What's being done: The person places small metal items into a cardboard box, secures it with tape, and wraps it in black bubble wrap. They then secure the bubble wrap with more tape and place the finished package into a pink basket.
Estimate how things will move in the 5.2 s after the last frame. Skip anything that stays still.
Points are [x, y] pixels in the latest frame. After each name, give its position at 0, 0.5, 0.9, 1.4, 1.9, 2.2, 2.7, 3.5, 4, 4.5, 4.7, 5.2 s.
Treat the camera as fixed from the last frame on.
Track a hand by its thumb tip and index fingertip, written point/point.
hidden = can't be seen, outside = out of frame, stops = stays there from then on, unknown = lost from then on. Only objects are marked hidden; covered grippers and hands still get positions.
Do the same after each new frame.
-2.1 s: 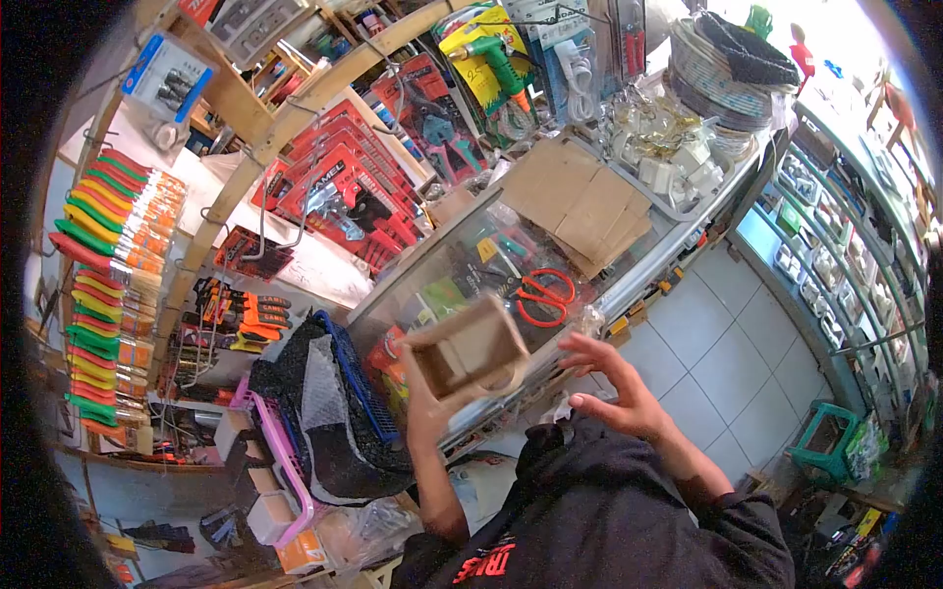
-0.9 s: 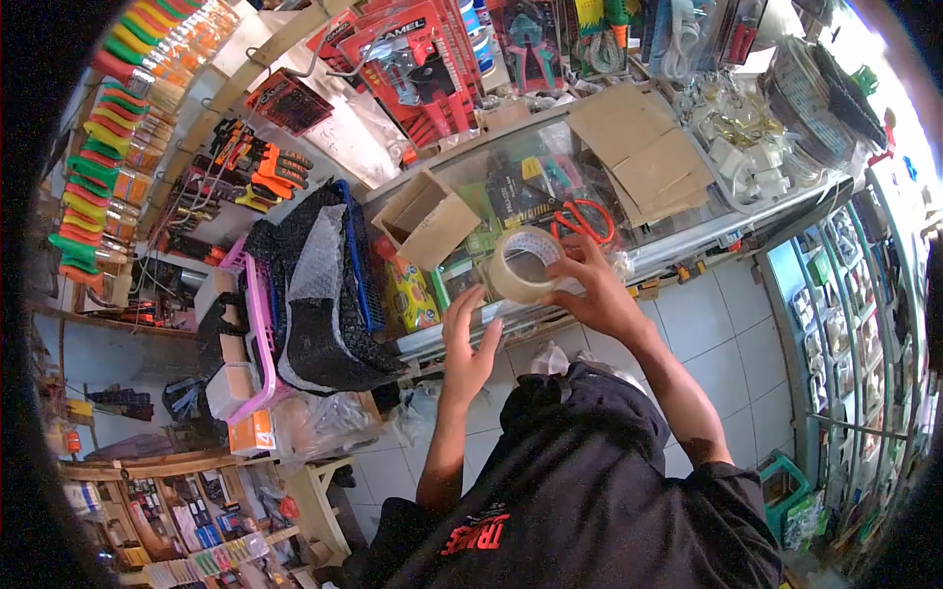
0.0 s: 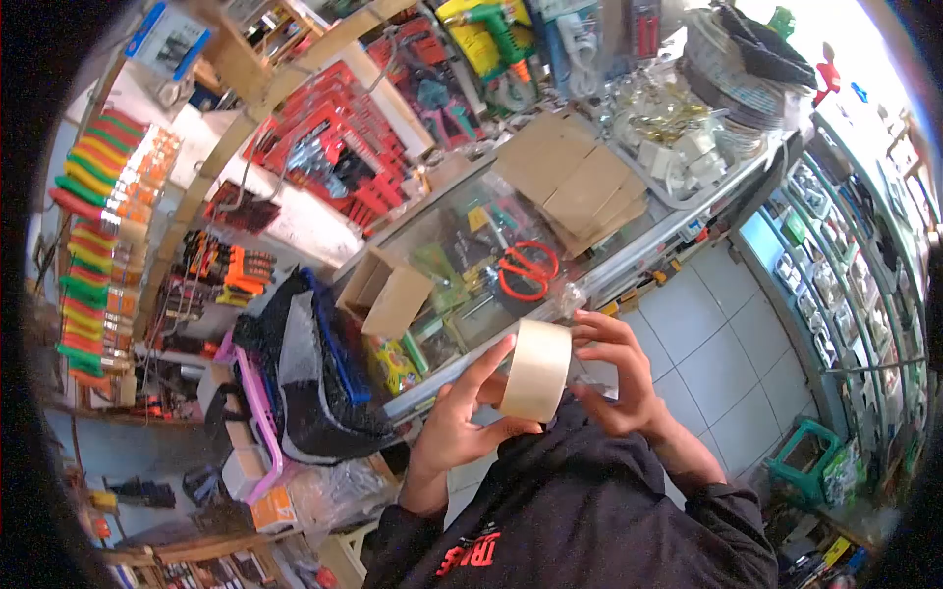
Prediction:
roll of clear packing tape: [536, 370] [513, 349] [456, 329] [432, 337] [429, 366] [434, 386] [444, 391] [439, 392] [434, 405] [421, 401] [415, 402] [424, 397]
left hand: [537, 431]/[502, 333] [519, 402]/[507, 333] [475, 384]/[445, 320] [445, 391]/[412, 326] [408, 401]/[394, 314] [403, 378]/[448, 314] [409, 382]/[452, 323] [416, 382]/[458, 326] [414, 394]/[460, 331] [401, 388]/[449, 330] [393, 381]/[455, 333] [410, 371]/[466, 335]
right hand: [577, 381]/[576, 351] [549, 365]/[550, 341] [495, 345]/[492, 318] [458, 360]/[445, 331] [448, 395]/[430, 351] [446, 427]/[437, 377] [451, 430]/[460, 391] [449, 435]/[463, 396] [447, 447]/[467, 411] [440, 437]/[435, 393] [443, 418]/[435, 394] [449, 391]/[448, 382]

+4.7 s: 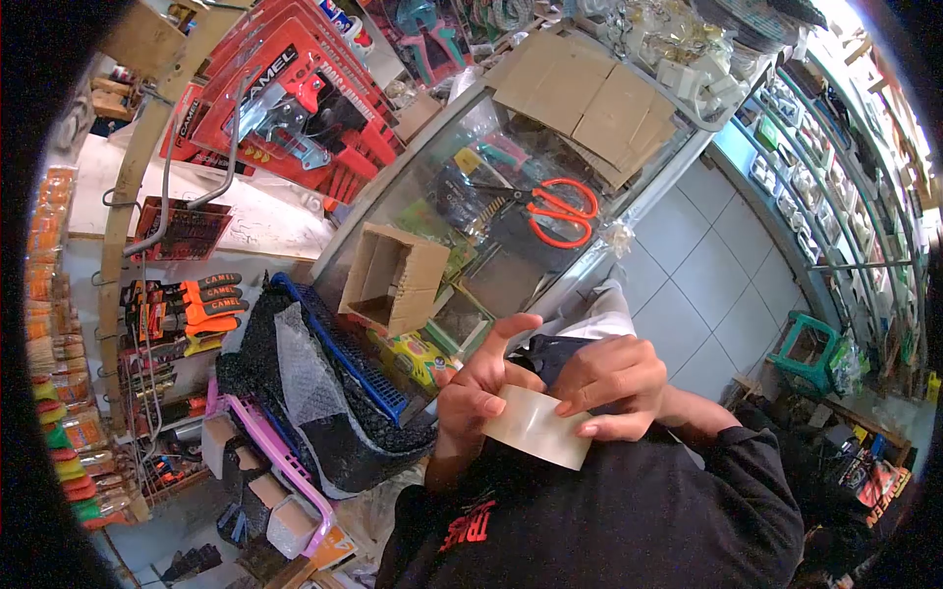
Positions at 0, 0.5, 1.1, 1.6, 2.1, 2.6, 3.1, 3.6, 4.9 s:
roll of clear packing tape: [538, 427] [533, 412] [533, 395] [532, 393] [532, 401] [543, 390] [514, 361] [500, 296] [512, 300]
left hand: [488, 407]/[529, 313] [490, 379]/[532, 309] [513, 349]/[533, 336] [507, 341]/[523, 329] [540, 380]/[528, 360] [539, 363]/[527, 355] [492, 330]/[486, 329] [482, 274]/[471, 272] [507, 292]/[485, 269]
right hand: [583, 434]/[562, 409] [564, 394]/[561, 384] [555, 377]/[554, 361] [555, 368]/[554, 353] [558, 370]/[547, 356] [559, 346]/[552, 319] [530, 393]/[542, 365] [512, 327]/[525, 304] [561, 212]/[539, 180]

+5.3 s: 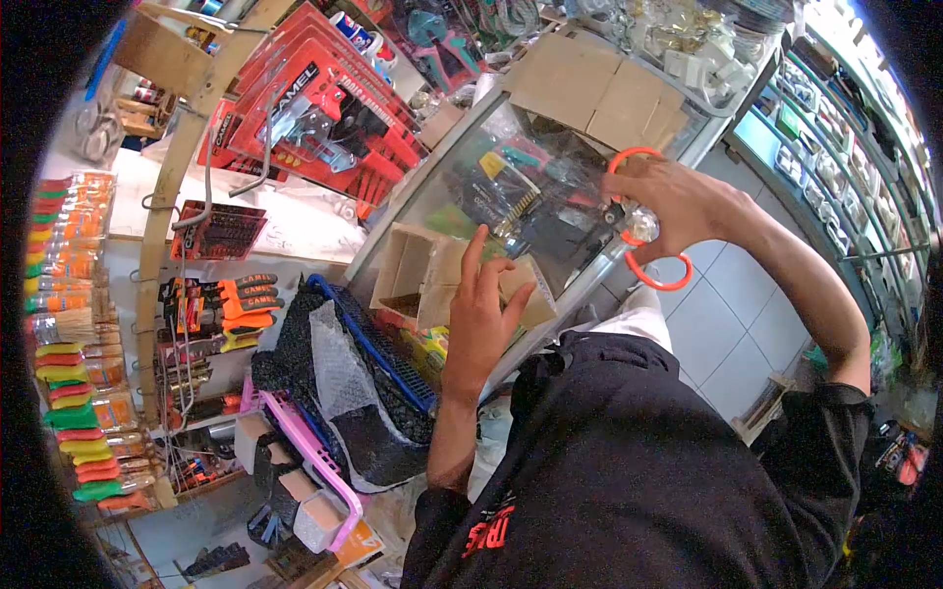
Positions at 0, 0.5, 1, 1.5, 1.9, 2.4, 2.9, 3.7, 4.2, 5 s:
orange-handled scissors: [625, 224] [584, 259] [572, 259] [573, 256] [574, 253] [569, 260] [567, 259] [567, 254] [569, 253] [576, 245]
left hand: [532, 288]/[508, 265] [540, 299]/[516, 268] [550, 298]/[515, 264] [550, 298]/[516, 266] [550, 300]/[516, 268] [541, 294]/[515, 265] [541, 296]/[513, 264] [539, 295]/[507, 256] [526, 276]/[514, 261] [545, 297]/[478, 273]
right hand: [642, 260]/[616, 201] [600, 289]/[578, 241] [585, 289]/[566, 252] [587, 284]/[571, 253] [585, 284]/[572, 251] [581, 300]/[566, 247] [581, 295]/[567, 244] [583, 288]/[560, 242] [583, 292]/[564, 243] [583, 283]/[574, 232]

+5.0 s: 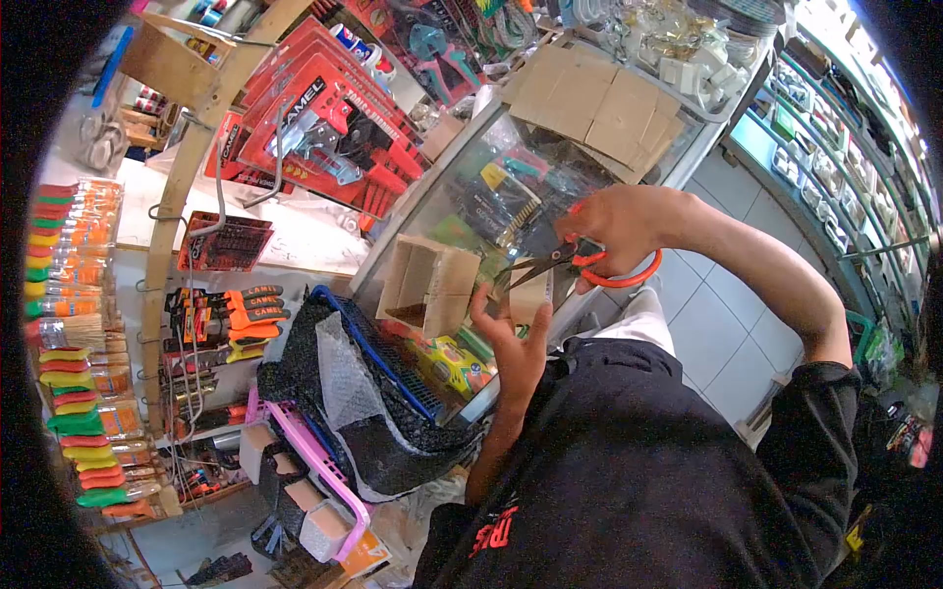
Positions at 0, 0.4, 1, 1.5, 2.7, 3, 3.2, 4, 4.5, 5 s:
small cardboard box: [427, 286] [427, 286] [427, 286] [427, 286] [427, 286] [427, 286] [427, 286] [421, 298] [451, 307] [460, 313]
roll of clear packing tape: [525, 292] [520, 284] [506, 208] stops
orange-handled scissors: [578, 253] [588, 191] [568, 199] [570, 197] [579, 200] stops
left hand: [548, 305]/[482, 282] [550, 308]/[520, 266] [539, 213]/[505, 176] [474, 332]/[557, 249] [541, 366]/[517, 280] [477, 353]/[417, 329] [432, 342]/[392, 336] [415, 325]/[396, 323] [411, 341]/[415, 342] [446, 345]/[441, 345]
right hand: [585, 290]/[576, 240] [583, 221]/[595, 185] [570, 197]/[576, 192] [577, 209]/[579, 191] [543, 282]/[539, 254] [504, 263]/[508, 231] [465, 226]/[462, 182] [451, 269]/[455, 208] [497, 318]/[510, 259] [559, 251]/[587, 193]

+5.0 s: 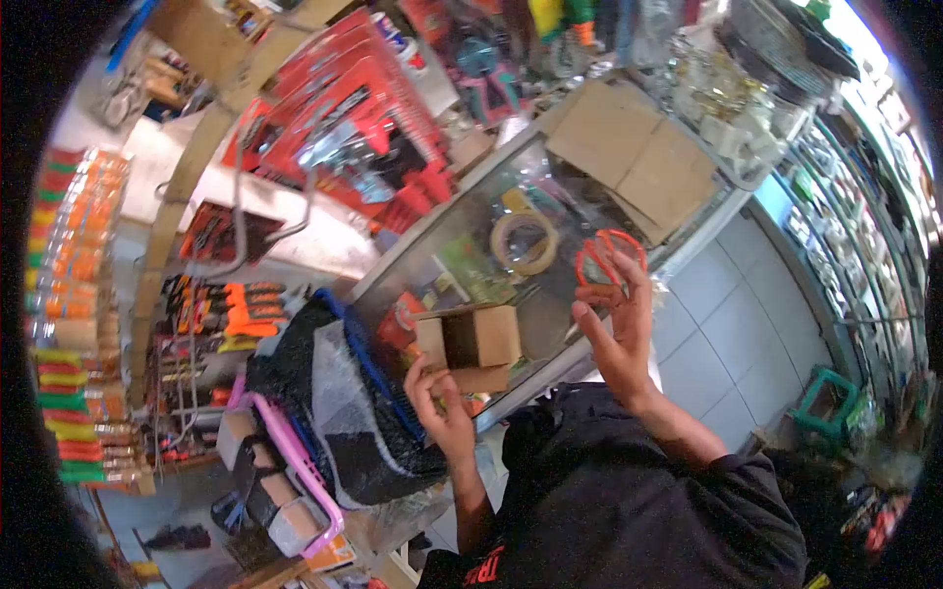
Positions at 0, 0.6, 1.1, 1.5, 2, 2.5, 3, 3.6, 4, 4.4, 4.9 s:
small cardboard box: [467, 346] [511, 322] [507, 320] [512, 319] [506, 305] [504, 304] [509, 306] [515, 309] [522, 311] [518, 304] [516, 297]
clear bag of small metal items: hidden hidden [770, 101] [765, 96] [668, 204] [511, 271] [524, 307] stops
left hand: [449, 377]/[444, 374] [510, 361]/[490, 347] [513, 339]/[469, 330] [527, 319]/[459, 326] [559, 301]/[460, 329] [571, 307]/[456, 327] [563, 309]/[459, 326] [556, 327]/[451, 341] [523, 359]/[499, 321] [501, 343]/[490, 330] [523, 341]/[496, 302]
right hand: [580, 308]/[617, 253] [782, 140]/[808, 125] [755, 93]/[777, 85] [762, 93]/[785, 83] [709, 181]/[736, 150] [531, 268]/[533, 253] [545, 296]/[542, 255] [614, 300]/[611, 255] [584, 347]/[566, 303] [571, 338]/[569, 278] [566, 321]/[592, 245]

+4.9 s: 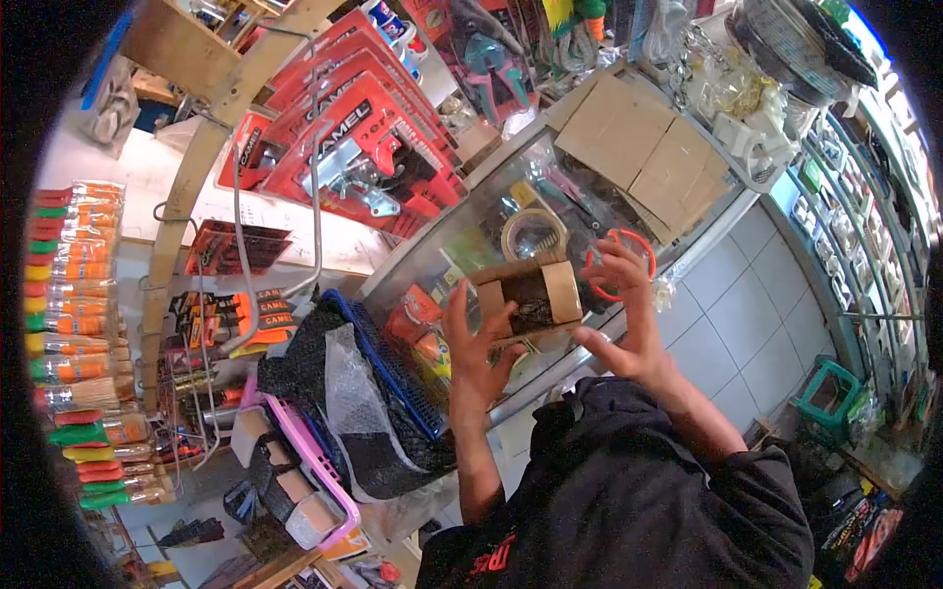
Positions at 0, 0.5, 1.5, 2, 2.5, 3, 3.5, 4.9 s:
left hand: [534, 346]/[507, 307] [517, 314]/[463, 285] [563, 329]/[546, 288] [573, 322]/[559, 288] [571, 322]/[561, 296] [580, 314]/[569, 290] [589, 317]/[582, 293] [578, 325]/[577, 289]
right hand: [577, 332]/[604, 257] [587, 298]/[604, 243] [582, 330]/[570, 273] [587, 327]/[597, 273] [584, 322]/[595, 269] [589, 315]/[608, 256] [609, 321]/[621, 264] [595, 283]/[599, 242]

